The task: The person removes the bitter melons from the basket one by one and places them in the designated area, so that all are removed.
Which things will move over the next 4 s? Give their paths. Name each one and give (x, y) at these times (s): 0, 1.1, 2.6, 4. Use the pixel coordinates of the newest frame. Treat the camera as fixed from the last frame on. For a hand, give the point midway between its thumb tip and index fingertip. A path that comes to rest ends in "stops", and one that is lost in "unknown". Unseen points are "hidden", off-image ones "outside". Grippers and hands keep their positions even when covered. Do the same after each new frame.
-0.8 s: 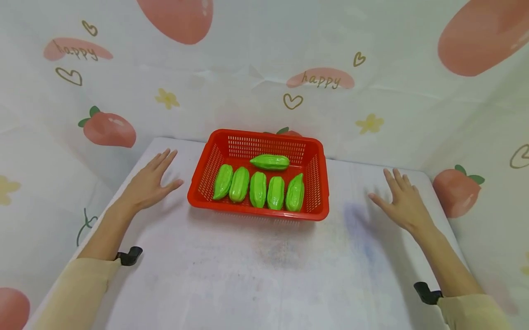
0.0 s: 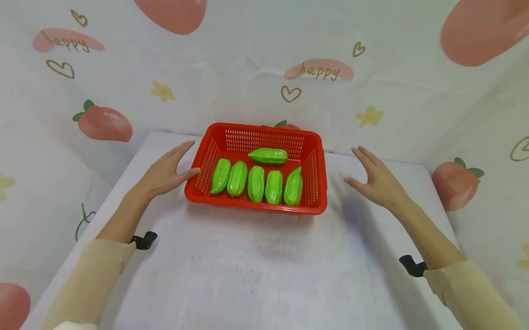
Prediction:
left hand: (192, 157) (210, 151) stops
right hand: (348, 164) (320, 145) (284, 147) (268, 153)

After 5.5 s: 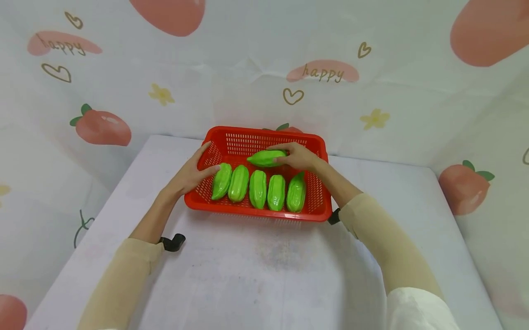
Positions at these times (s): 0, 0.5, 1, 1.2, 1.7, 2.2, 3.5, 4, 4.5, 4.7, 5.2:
green bitter melon: (267, 159) (272, 150) (278, 149) (284, 149) (301, 148) (323, 146) (365, 161) (358, 168) (352, 172) stops
right hand: (268, 155) (273, 147) (283, 145) (289, 145) (308, 143) (333, 139) (374, 149) (362, 154) (354, 156) stops

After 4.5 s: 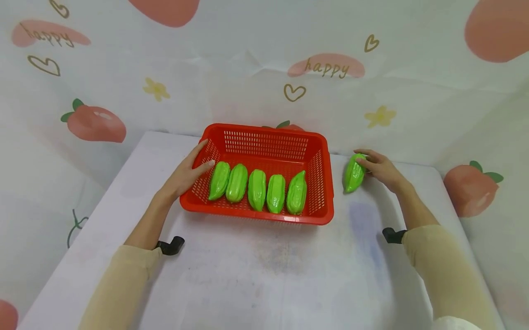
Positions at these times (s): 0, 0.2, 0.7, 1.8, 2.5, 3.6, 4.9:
right hand: (357, 156) (357, 153) (355, 153) (364, 153) (361, 156) (337, 167) (305, 175)

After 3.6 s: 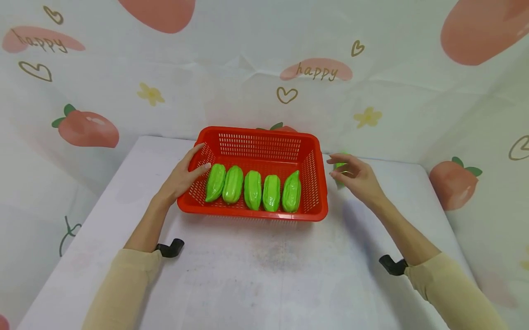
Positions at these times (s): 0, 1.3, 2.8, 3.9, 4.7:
green bitter melon: (292, 192) (292, 192) (288, 193) (285, 193) (285, 184)
right hand: (330, 166) (299, 174) (278, 183) (276, 188) (276, 178)

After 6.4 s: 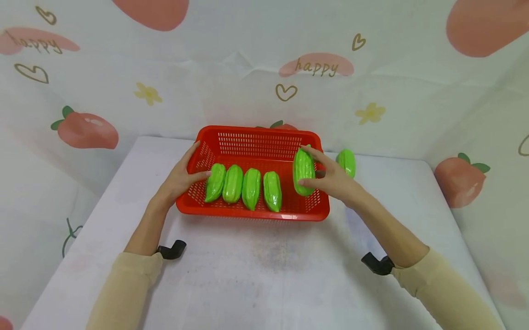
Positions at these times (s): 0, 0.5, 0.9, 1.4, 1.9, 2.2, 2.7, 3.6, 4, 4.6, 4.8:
green bitter melon: (303, 172) (317, 169) (331, 167) (343, 162) (358, 157) (364, 158) (368, 159) (369, 163) (366, 164) (362, 168) (362, 168)
right hand: (299, 164) (314, 163) (327, 160) (340, 154) (357, 150) (361, 150) (367, 151) (370, 158) (367, 159) (363, 161) (362, 161)

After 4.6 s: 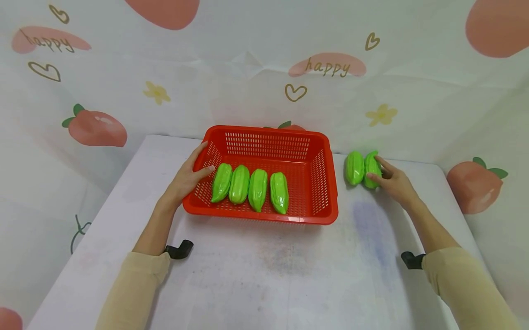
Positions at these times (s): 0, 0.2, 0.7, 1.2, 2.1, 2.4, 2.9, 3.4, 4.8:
right hand: (372, 164) (372, 164) (375, 162) (375, 165) (379, 162) (378, 160) (372, 154) (362, 152) (318, 161)

